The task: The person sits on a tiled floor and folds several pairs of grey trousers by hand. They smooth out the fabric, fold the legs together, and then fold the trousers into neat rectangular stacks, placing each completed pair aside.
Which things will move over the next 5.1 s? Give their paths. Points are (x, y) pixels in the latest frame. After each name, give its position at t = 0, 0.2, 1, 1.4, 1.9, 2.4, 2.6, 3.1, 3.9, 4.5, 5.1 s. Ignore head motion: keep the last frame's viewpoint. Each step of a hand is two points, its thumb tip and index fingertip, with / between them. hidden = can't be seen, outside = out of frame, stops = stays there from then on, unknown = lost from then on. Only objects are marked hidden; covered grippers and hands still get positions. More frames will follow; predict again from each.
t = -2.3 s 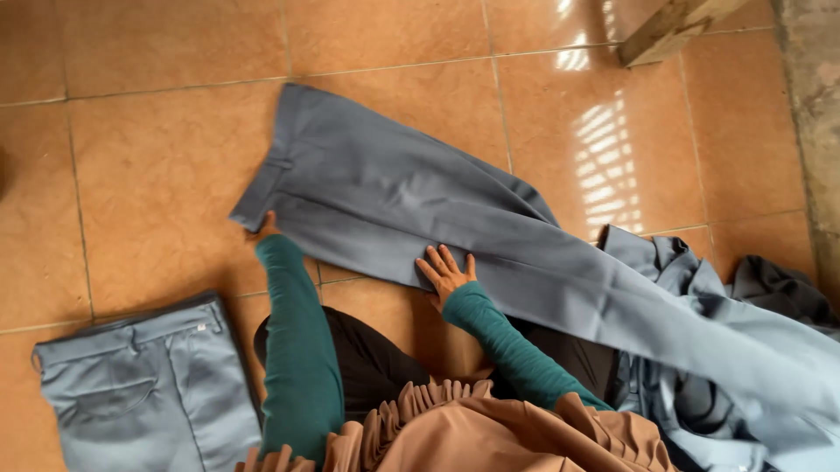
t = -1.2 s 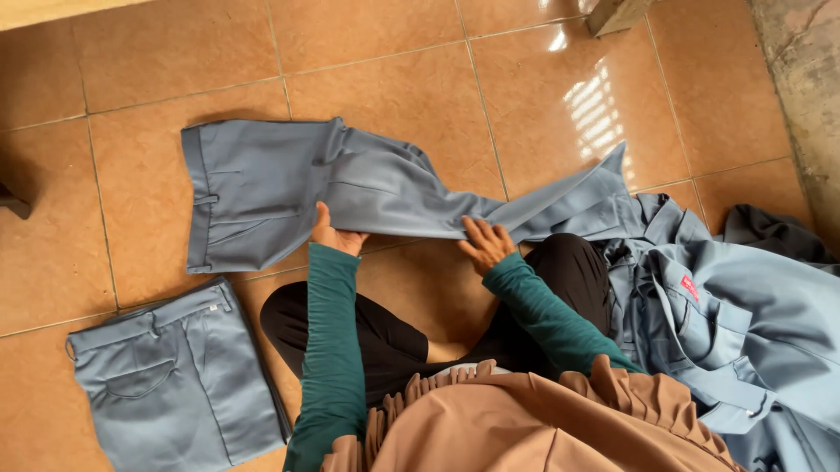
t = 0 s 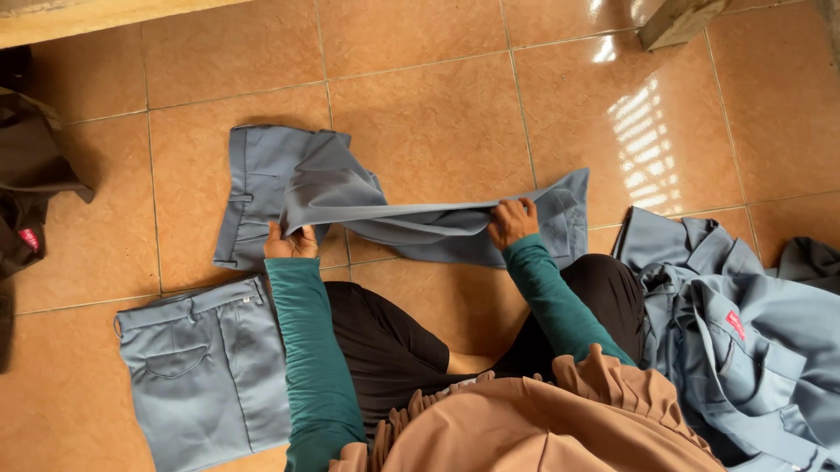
grey trousers: (361, 203) (362, 201) (363, 204) (361, 208) (362, 206) (393, 176) (379, 155) (375, 198) stops
left hand: (270, 221)/(288, 210) (261, 221)/(279, 209) (260, 216)/(281, 208) (259, 220)/(281, 210) (259, 219)/(281, 210) (304, 191)/(329, 186) (264, 168)/(295, 160) (271, 251)/(259, 258) (431, 223)/(425, 199) (385, 166)/(378, 144) (405, 155)/(396, 134)
right hand: (492, 218)/(497, 216) (502, 215)/(499, 208) (526, 241)/(514, 241) (482, 262)/(491, 257) (508, 230)/(512, 234) (609, 162)/(597, 133) (606, 150)/(594, 140) (528, 248)/(515, 227) (545, 209)/(570, 183) (532, 168)/(543, 148) (519, 167)/(530, 145)

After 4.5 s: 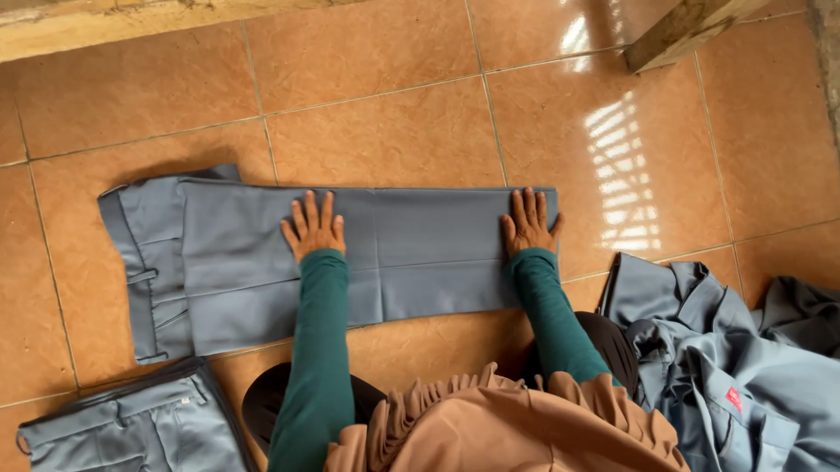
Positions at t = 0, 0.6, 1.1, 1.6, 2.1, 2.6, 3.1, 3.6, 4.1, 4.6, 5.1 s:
grey trousers: (328, 256) (333, 258) (340, 256) (344, 253) (440, 263) (357, 266) (350, 259) (347, 257) (350, 243) (391, 248) (414, 272)
left hand: (339, 220)/(329, 195) (361, 206)/(349, 182) (410, 288)/(394, 262) (406, 303)/(389, 279) (529, 292)/(524, 270) (368, 254)/(377, 269) (413, 270)/(406, 243) (398, 263)/(388, 238) (401, 283)/(381, 257) (442, 338)/(411, 290) (468, 339)/(463, 325)
right hand: (505, 217)/(516, 193) (491, 215)/(501, 189) (525, 259)/(561, 233) (523, 263)/(541, 254) (712, 276)/(770, 231) (418, 295)/(443, 236) (445, 251)/(447, 229) (513, 235)/(527, 211) (522, 263)/(548, 237) (569, 287)/(578, 263) (421, 295)/(425, 263)

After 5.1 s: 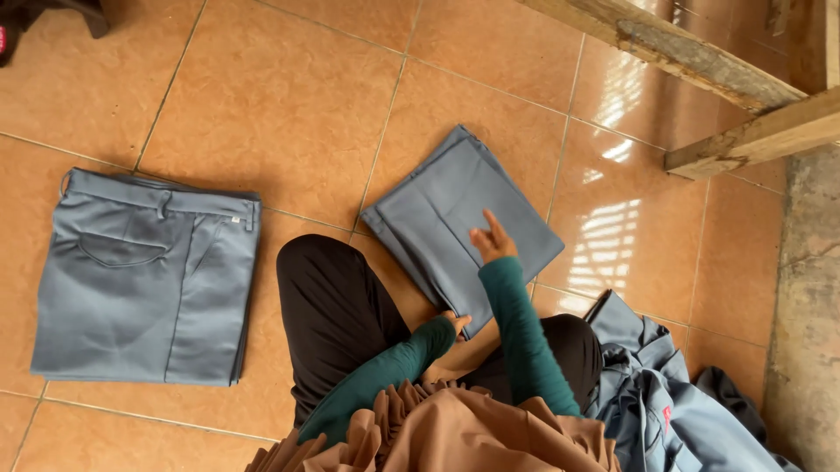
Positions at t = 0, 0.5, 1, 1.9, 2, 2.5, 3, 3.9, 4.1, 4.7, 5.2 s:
grey trousers: (462, 226) (488, 216) (479, 231) (472, 214) (474, 213) (474, 212) (481, 211) (466, 222) (459, 226) (447, 220) (475, 216)
left hand: (470, 307)/(466, 297) (423, 236)/(414, 223) (399, 262)/(391, 240) (431, 263)/(433, 238) (432, 263)/(434, 238) (434, 263)/(436, 238) (433, 265)/(436, 239) (420, 257)/(377, 231) (419, 263)/(382, 251) (499, 203)/(459, 188) (472, 280)/(445, 298)
right hand: (474, 234)/(487, 213) (513, 285)/(504, 243) (515, 285)/(512, 246) (490, 249)/(503, 229) (525, 247)/(541, 233) (486, 219)/(495, 195) (451, 259)/(456, 237) (507, 287)/(516, 255) (497, 295)/(511, 257) (447, 280)/(452, 276) (466, 275)/(467, 283)

